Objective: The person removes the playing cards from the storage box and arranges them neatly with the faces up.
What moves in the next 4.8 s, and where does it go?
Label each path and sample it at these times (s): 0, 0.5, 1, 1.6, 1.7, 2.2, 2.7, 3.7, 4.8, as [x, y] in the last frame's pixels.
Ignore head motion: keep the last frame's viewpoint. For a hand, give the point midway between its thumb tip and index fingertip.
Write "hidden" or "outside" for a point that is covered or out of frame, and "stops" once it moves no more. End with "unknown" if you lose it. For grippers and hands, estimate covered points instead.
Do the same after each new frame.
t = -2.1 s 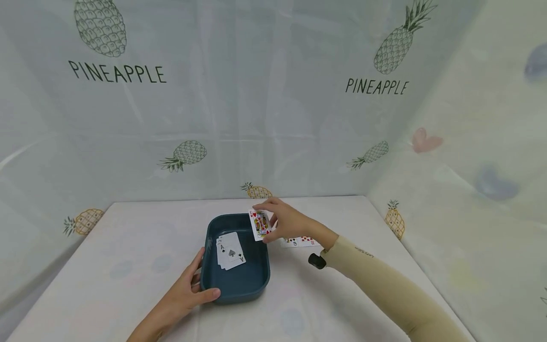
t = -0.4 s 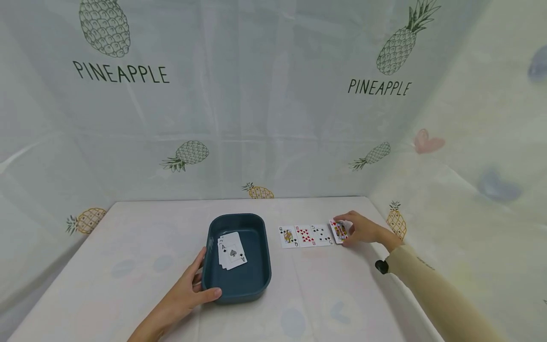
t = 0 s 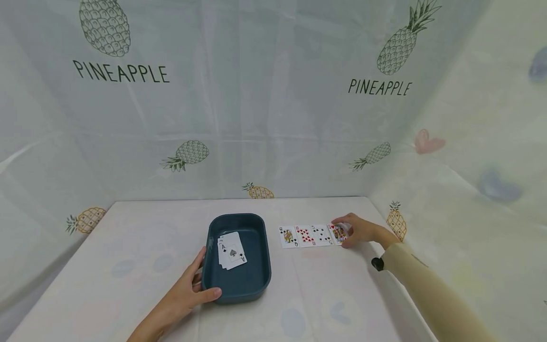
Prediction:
right hand: [341, 238] [341, 238] [340, 238] [341, 239] [341, 239] [341, 238] [322, 223] [231, 247] [229, 256]

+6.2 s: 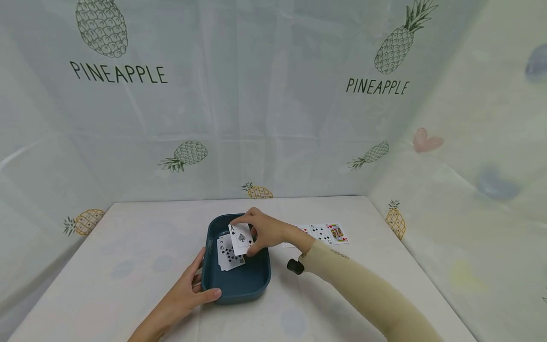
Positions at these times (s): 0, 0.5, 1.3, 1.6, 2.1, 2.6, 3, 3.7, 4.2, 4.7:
ace of spades card: [242, 238] [278, 224] [349, 223] [357, 227] [355, 230] stops
right hand: [238, 243] [276, 227] [350, 227] [359, 230] [357, 234] [355, 237] [354, 237] [354, 236] [350, 230] [301, 221]

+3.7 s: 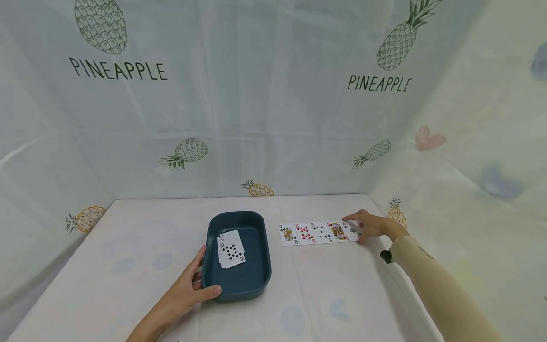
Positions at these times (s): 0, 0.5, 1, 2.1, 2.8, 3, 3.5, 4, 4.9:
black ten playing card: [232, 251] [232, 251] [232, 251] [232, 251] [232, 251] [231, 252] [231, 252] [231, 250] [269, 242]
right hand: [355, 235] [350, 229] [301, 219] [229, 248] [227, 257] [227, 257] [228, 259] [228, 255] [265, 246]

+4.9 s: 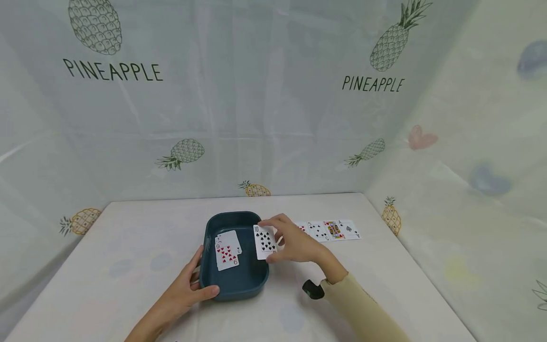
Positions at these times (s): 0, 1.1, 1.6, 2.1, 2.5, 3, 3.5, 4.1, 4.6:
black ten playing card: [266, 241] [292, 255] [292, 259] stops
right hand: [262, 245] [293, 258] [292, 262] [292, 263] [293, 263] [294, 264] [295, 264] [285, 247] [237, 246]

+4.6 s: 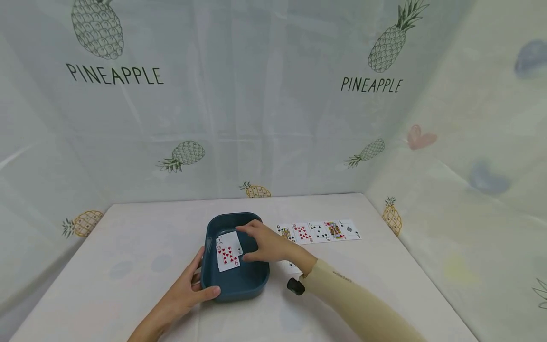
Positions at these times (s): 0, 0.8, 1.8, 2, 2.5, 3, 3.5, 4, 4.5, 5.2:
nine of hearts card: [227, 256] [227, 256] [228, 256] [227, 255] [228, 248] [239, 243] [264, 240] [295, 244] [315, 252] [314, 256]
right hand: [238, 246] [225, 257] [226, 260] [226, 260] [225, 252] [237, 246] [262, 244] [296, 248] [317, 256] [317, 260]

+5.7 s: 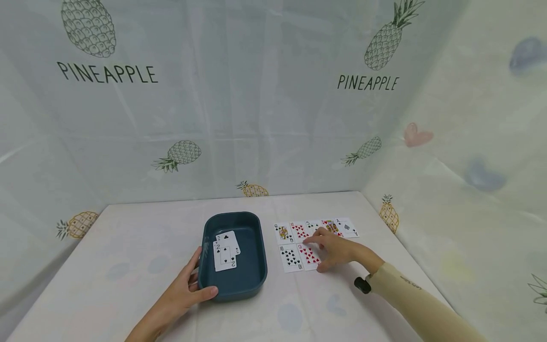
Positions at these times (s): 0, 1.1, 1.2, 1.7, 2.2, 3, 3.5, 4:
right hand: [314, 260] [305, 249] [297, 245] [247, 243] [227, 254] [225, 261] [225, 259] [225, 256]

